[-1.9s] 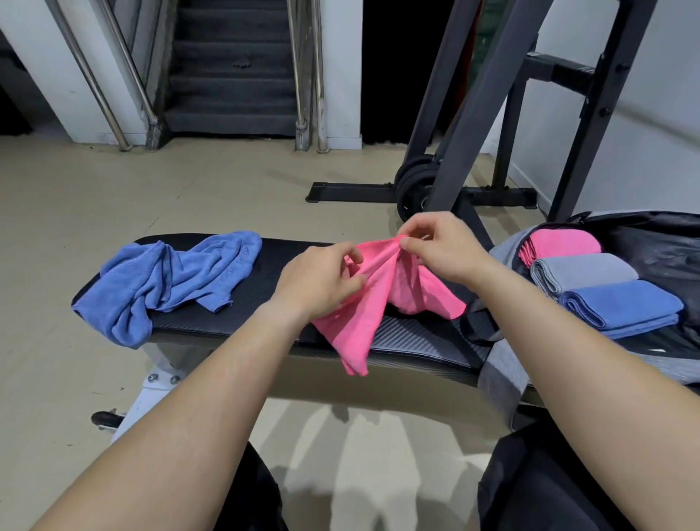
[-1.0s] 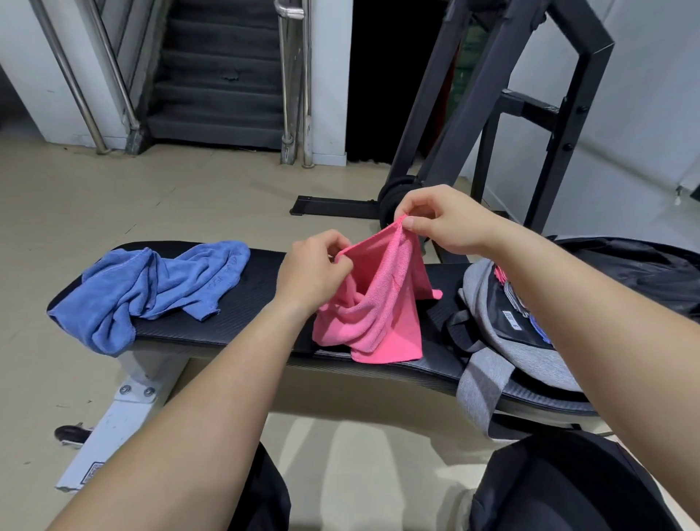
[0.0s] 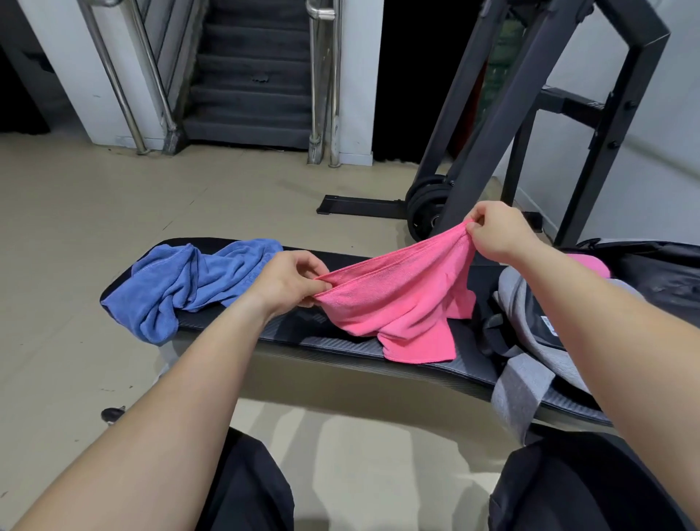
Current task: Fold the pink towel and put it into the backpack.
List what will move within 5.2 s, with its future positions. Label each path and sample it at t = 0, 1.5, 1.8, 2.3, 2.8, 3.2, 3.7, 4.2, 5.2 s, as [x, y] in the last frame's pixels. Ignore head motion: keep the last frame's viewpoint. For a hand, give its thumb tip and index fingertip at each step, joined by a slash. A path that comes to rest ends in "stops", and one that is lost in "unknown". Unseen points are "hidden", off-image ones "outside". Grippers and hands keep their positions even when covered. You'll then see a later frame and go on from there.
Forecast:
pink towel: [402, 293] [407, 207] [399, 212] [390, 308] [384, 280] [384, 297] [385, 304] stops
left hand: [327, 290]/[324, 282] [313, 120]/[315, 126] [301, 120]/[299, 131] [311, 211]/[305, 216] [326, 214]/[325, 217] [312, 271]/[315, 268] [306, 320]/[309, 314] [309, 326]/[308, 324] [357, 296]/[346, 271]
right hand: [475, 221]/[467, 229] [547, 127]/[527, 135] [546, 147]/[526, 164] [485, 218]/[477, 221] [466, 226]/[456, 232] [459, 280]/[454, 284] [461, 327]/[456, 328] [464, 335]/[457, 333] [404, 308]/[417, 279]

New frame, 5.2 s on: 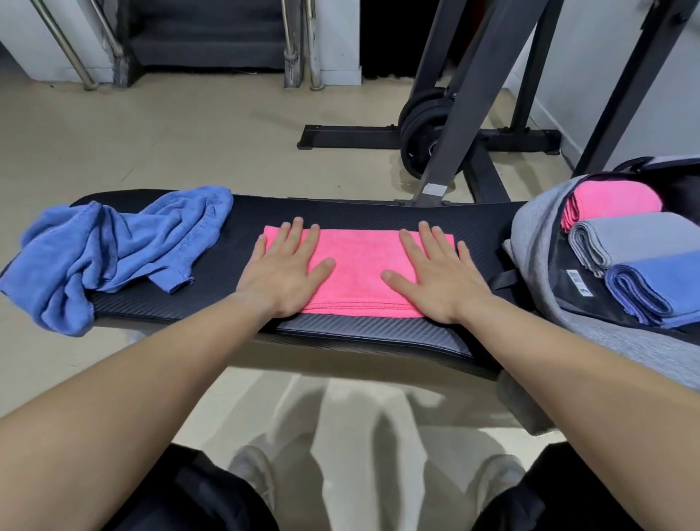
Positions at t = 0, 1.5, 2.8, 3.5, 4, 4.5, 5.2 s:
pink towel: [359, 270] [341, 248] [378, 263] [381, 265] [376, 264] [383, 262] [363, 293]
left hand: [325, 258]/[311, 224] [309, 187]/[303, 161] [371, 263]/[366, 241] [391, 291]/[368, 238] [363, 258]/[357, 228] [360, 252]/[360, 232] [336, 268]/[325, 258]
right hand: [386, 271]/[404, 229] [325, 280]/[334, 235] [397, 250]/[394, 221] [392, 248]/[384, 209] [387, 269]/[382, 234] [392, 243]/[389, 200] [384, 274]/[400, 267]

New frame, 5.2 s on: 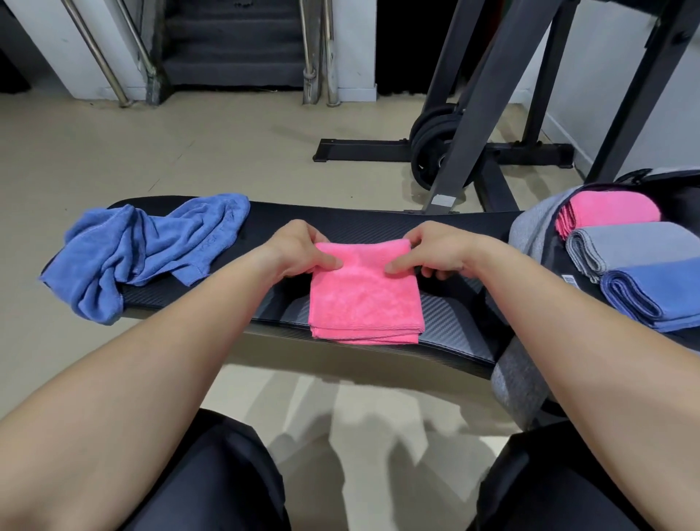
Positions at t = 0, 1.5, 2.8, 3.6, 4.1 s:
left hand: [341, 268]/[332, 259] [327, 297]/[332, 286] [364, 255]/[353, 256] [352, 256]/[350, 245] [345, 282]/[336, 267]
right hand: [385, 274]/[401, 268] [409, 272]/[416, 281] [383, 267]/[396, 250] [377, 262]/[389, 249] [372, 286]/[382, 266]

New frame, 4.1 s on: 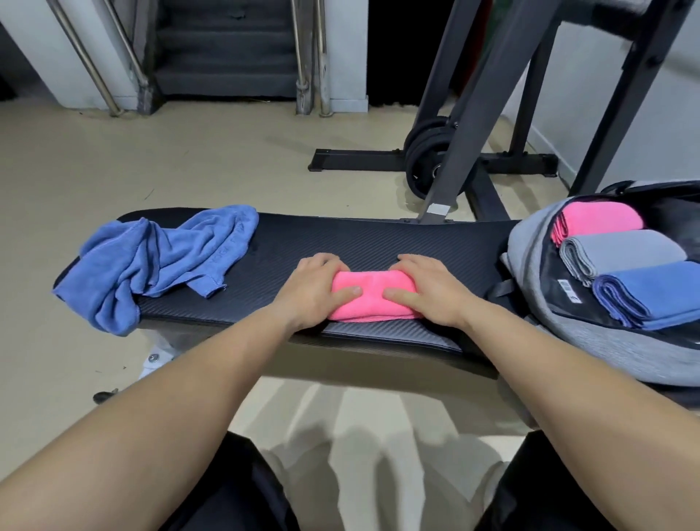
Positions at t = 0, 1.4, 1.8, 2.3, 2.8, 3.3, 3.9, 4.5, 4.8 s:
pink towel: [372, 296] outside outside outside outside outside outside outside outside
left hand: [357, 290]/[347, 275] [671, 310]/[681, 302] [671, 321]/[679, 291] [665, 307]/[671, 284] outside/[695, 359] outside outside/[696, 278] [676, 321]/[674, 289] [675, 320]/[673, 290]
right hand: [384, 293]/[390, 274] outside outside outside outside outside outside [692, 325]/outside [684, 312]/[689, 276]

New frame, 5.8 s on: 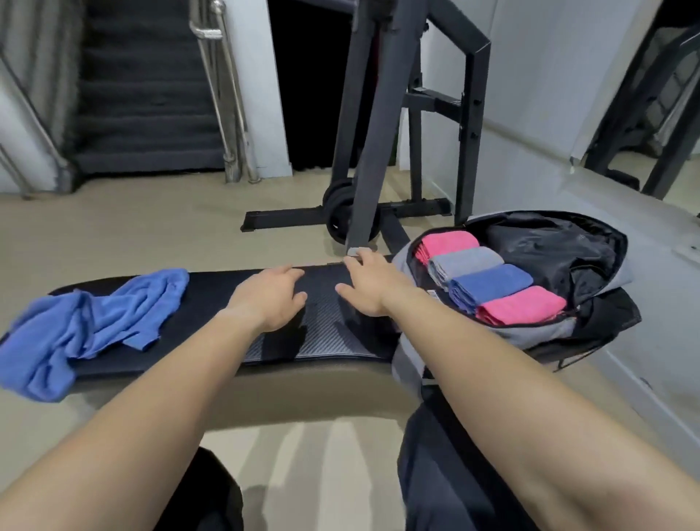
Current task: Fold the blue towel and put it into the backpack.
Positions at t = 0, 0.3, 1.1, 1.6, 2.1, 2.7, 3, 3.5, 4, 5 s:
blue towel: [87, 325] [87, 325] [89, 324] [189, 330] [228, 314] [203, 331] [215, 324] [247, 298] [236, 317] [254, 305]
left hand: [305, 288]/[303, 265] [191, 312]/[189, 290] [127, 324]/[122, 330] [289, 305]/[289, 308] [267, 299]/[268, 302] [261, 284]/[261, 287] [222, 307]/[231, 300] [191, 283]/[199, 283] [246, 279]/[251, 281] [202, 288]/[207, 283]
right hand: [337, 283]/[349, 259] [226, 309]/[234, 282] [173, 328]/[187, 333] [340, 276]/[329, 283] [374, 271]/[360, 271] [266, 298]/[273, 294] [283, 267]/[268, 264] [317, 258]/[309, 256] [253, 285]/[252, 284] [304, 265]/[304, 270]

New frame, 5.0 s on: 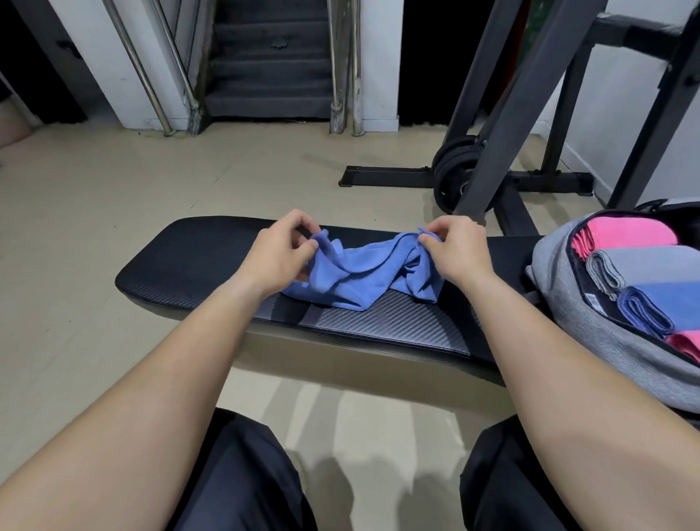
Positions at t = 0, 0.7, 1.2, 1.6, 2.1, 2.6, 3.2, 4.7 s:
blue towel: [361, 272] [378, 272] [362, 274] [355, 272] [355, 271] [411, 253] [423, 266] [443, 196]
left hand: [311, 243]/[316, 238] [341, 268]/[348, 268] [407, 266]/[418, 261] [436, 257]/[437, 259] [439, 250]/[426, 254] [424, 264]/[414, 265] [448, 342]/[448, 336] [342, 175]/[318, 160]
right hand: [424, 234]/[423, 239] [415, 245]/[417, 248] [439, 251]/[443, 255] [443, 257]/[445, 255] [437, 261]/[444, 255] [479, 180]/[479, 180] [508, 169]/[504, 169] [626, 50]/[618, 51]

